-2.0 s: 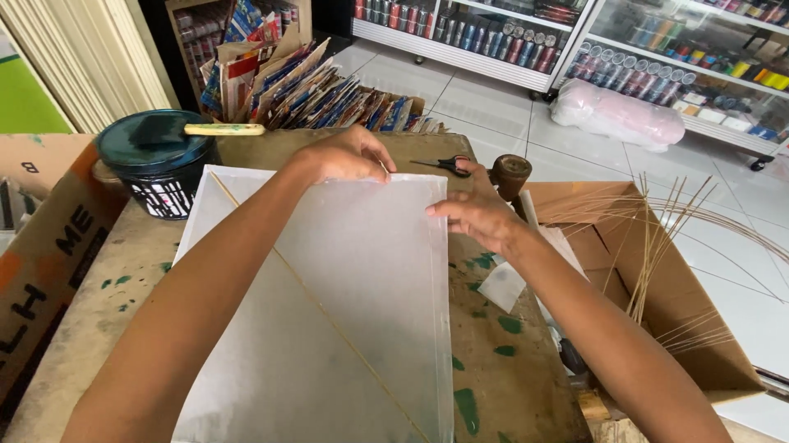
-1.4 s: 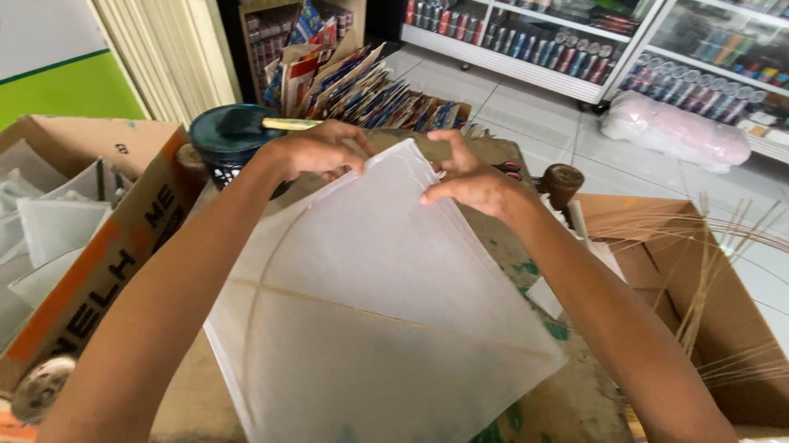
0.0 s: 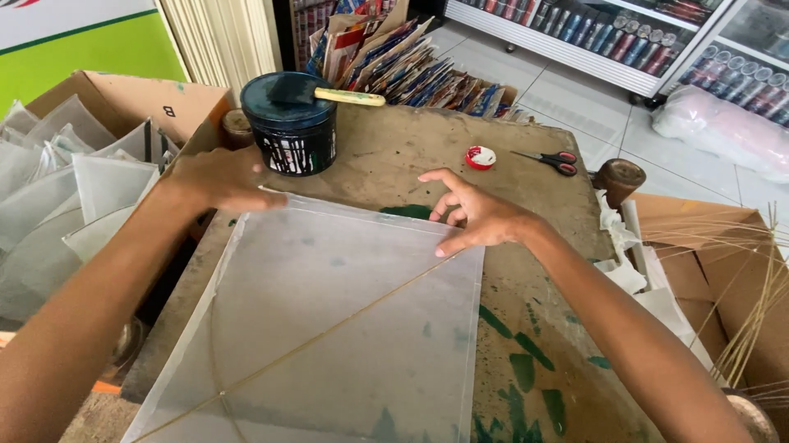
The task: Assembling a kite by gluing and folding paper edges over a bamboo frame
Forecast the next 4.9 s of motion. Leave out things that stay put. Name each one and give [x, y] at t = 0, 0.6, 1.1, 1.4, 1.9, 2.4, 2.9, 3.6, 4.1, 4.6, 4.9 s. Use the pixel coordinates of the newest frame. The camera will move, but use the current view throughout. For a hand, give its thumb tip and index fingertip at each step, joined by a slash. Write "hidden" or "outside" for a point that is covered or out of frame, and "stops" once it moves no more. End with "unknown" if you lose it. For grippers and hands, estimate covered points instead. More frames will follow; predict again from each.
white paper kite with bamboo frame: [330, 335] [334, 325] stops
left hand: [294, 204]/[261, 174] [428, 242]/[441, 213] [450, 247]/[456, 230] [456, 246]/[463, 233] [455, 250]/[461, 235] [449, 254]/[454, 237] [450, 245]/[452, 237] [451, 241]/[445, 240] [453, 245]/[445, 243] [453, 248]/[449, 245] [455, 247]/[453, 247]
right hand: [442, 260]/[420, 179] [453, 242]/[444, 177] [474, 251]/[460, 189] [476, 250]/[462, 189] [479, 256]/[467, 198] [480, 254]/[468, 196] [480, 253]/[469, 199] [485, 253]/[473, 199] [489, 253]/[474, 202] [491, 255]/[475, 209] [494, 255]/[475, 210]

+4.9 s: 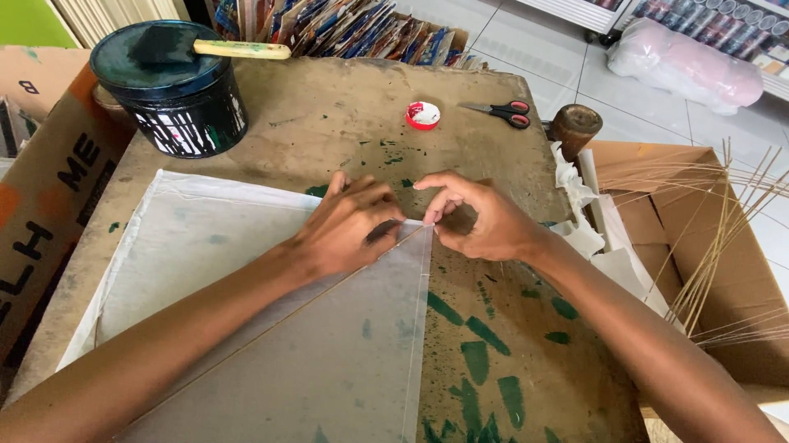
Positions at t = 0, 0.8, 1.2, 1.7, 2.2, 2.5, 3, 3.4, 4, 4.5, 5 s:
left hand: [395, 227]/[394, 228] [397, 228]/[394, 234] [397, 228]/[392, 235] [387, 224]/[392, 228] [387, 225]/[389, 228] [383, 225]/[385, 227] [386, 225]/[384, 232] [386, 225]/[379, 233] [308, 225]/[327, 208] [212, 209]/[229, 193] [174, 210]/[190, 194]
right hand: [440, 232]/[413, 183] [441, 233]/[415, 189] [440, 233]/[413, 189] [441, 239]/[412, 188] [442, 237]/[415, 185] [430, 239]/[407, 194] [430, 238]/[405, 200] [435, 237]/[405, 201] [384, 236]/[359, 173] [296, 215]/[268, 160] [229, 206]/[193, 155]

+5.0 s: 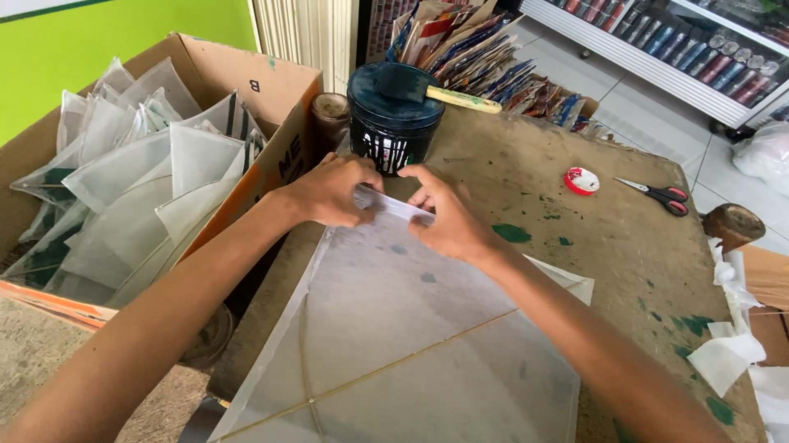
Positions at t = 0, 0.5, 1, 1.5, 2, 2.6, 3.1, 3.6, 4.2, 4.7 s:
left hand: [367, 214]/[379, 203] [359, 212]/[371, 198] [360, 215]/[376, 200] [389, 235]/[409, 217] [457, 259]/[476, 239] [482, 266]/[496, 248] [493, 263]/[500, 249] [491, 263]/[499, 250] [474, 262]/[486, 240] [466, 263]/[478, 234]
right hand: [411, 222]/[397, 175] [411, 218]/[392, 176] [432, 233]/[420, 189] [468, 251]/[456, 205] [508, 268]/[505, 222] [521, 272]/[525, 225] [524, 268]/[523, 228] [525, 268]/[526, 227] [527, 269]/[528, 227] [535, 273]/[536, 228]

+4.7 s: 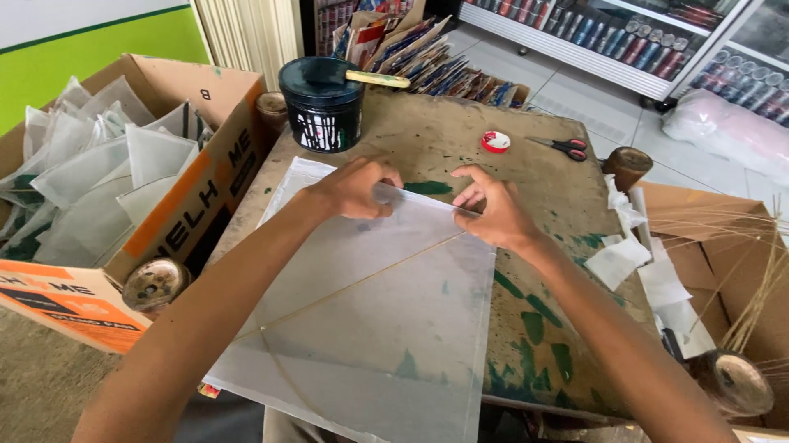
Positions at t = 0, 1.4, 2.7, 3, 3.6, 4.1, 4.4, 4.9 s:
white paper kite with bamboo frame: [348, 293] [351, 290] [353, 290] [353, 288] [363, 282] [385, 275] [415, 263] [459, 241]
left hand: [392, 210]/[402, 188] [346, 203]/[351, 182] [348, 208]/[345, 180] [401, 218]/[402, 191] [478, 219]/[477, 202] [521, 192]/[504, 187] [589, 151]/[560, 141] [635, 107]/[621, 66]
right hand: [454, 215]/[450, 177] [394, 203]/[381, 168] [416, 209]/[404, 168] [472, 210]/[463, 174] [516, 216]/[506, 171] [524, 201]/[537, 146] [567, 153]/[591, 90] [622, 74]/[671, 5]

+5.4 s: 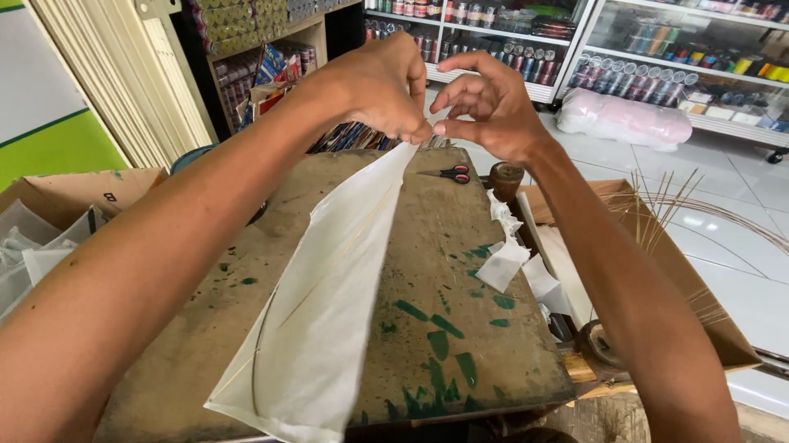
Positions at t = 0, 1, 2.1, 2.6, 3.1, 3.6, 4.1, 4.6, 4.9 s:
white paper kite with bamboo frame: [320, 289] [271, 202] [289, 119] [323, 88] [337, 128] [334, 139] [330, 151] [337, 155] [344, 155]
left hand: [414, 139]/[408, 130] [299, 152]/[314, 103] [313, 77]/[331, 12] [352, 109]/outside [278, 132]/[162, 89] [239, 158]/[224, 149] [227, 164]/[223, 151] stops
right hand: [435, 129]/[437, 71] [401, 77]/outside [439, 78]/[416, 4] [445, 149]/[463, 95] [431, 209]/[448, 168] [425, 222]/[440, 185] [420, 236]/[431, 199] [425, 244]/[434, 208] [432, 248]/[440, 209]

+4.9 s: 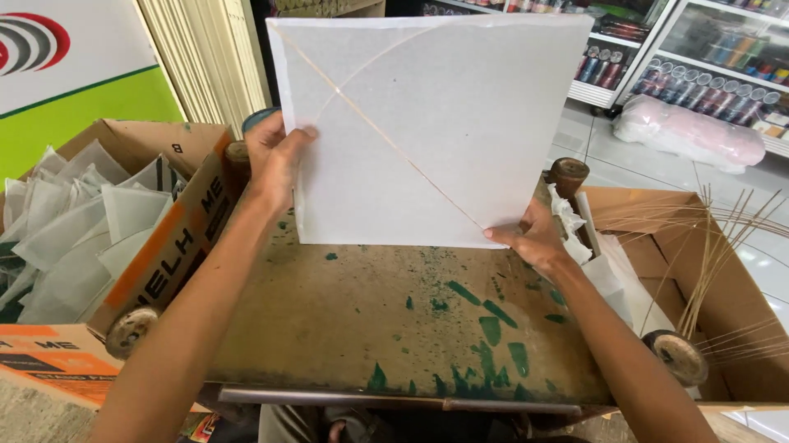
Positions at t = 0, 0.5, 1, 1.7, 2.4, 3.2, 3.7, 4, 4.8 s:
white paper kite with bamboo frame: [422, 135] [444, 132] [455, 147] [438, 133] [419, 153] [414, 173] [407, 211] [409, 219] [413, 248]
left hand: [316, 130]/[314, 118] [335, 123]/[332, 109] [333, 133]/[327, 121] [330, 128]/[321, 116] [322, 141]/[311, 117] [321, 158]/[307, 126] [318, 193]/[299, 152] [317, 205]/[301, 164] [327, 229]/[314, 186]
right hand: [492, 242]/[505, 203] [496, 239]/[511, 195] [503, 248]/[523, 208] [495, 239]/[507, 201] [494, 245]/[504, 199] [498, 264]/[514, 207] [503, 287]/[525, 217] [502, 294]/[525, 222] [503, 312]/[506, 258]

